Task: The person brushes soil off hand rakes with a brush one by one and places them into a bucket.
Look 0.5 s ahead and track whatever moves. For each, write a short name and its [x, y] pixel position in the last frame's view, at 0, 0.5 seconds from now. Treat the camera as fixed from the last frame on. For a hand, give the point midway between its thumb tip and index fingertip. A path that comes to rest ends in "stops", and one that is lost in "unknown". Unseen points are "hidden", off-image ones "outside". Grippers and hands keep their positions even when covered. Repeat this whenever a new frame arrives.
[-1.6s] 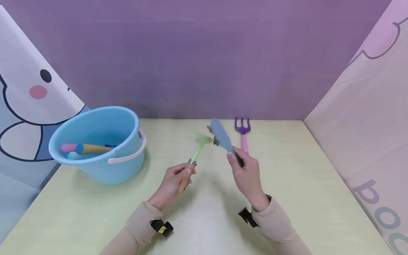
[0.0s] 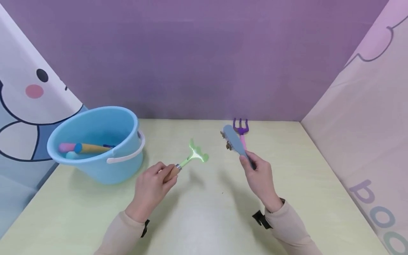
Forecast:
green hand rake with wooden handle: [180, 166] [168, 163]
left hand: [174, 172] [163, 170]

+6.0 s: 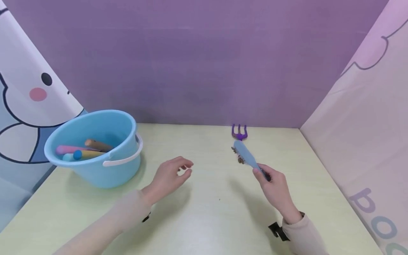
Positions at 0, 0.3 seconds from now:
blue cleaning brush: [251, 160] [264, 160]
left hand: [191, 168] [209, 155]
right hand: [253, 168] [266, 168]

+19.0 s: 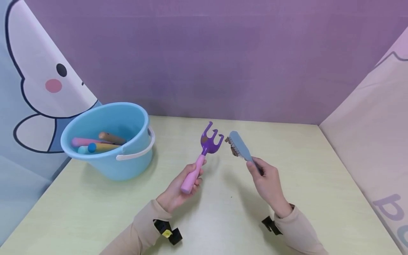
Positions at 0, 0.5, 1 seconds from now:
blue cleaning brush: [245, 154] [238, 152] [230, 152]
purple hand rake with pink handle: [203, 154] [209, 159] [215, 162]
left hand: [200, 162] [205, 168] [211, 171]
right hand: [246, 161] [239, 160] [233, 160]

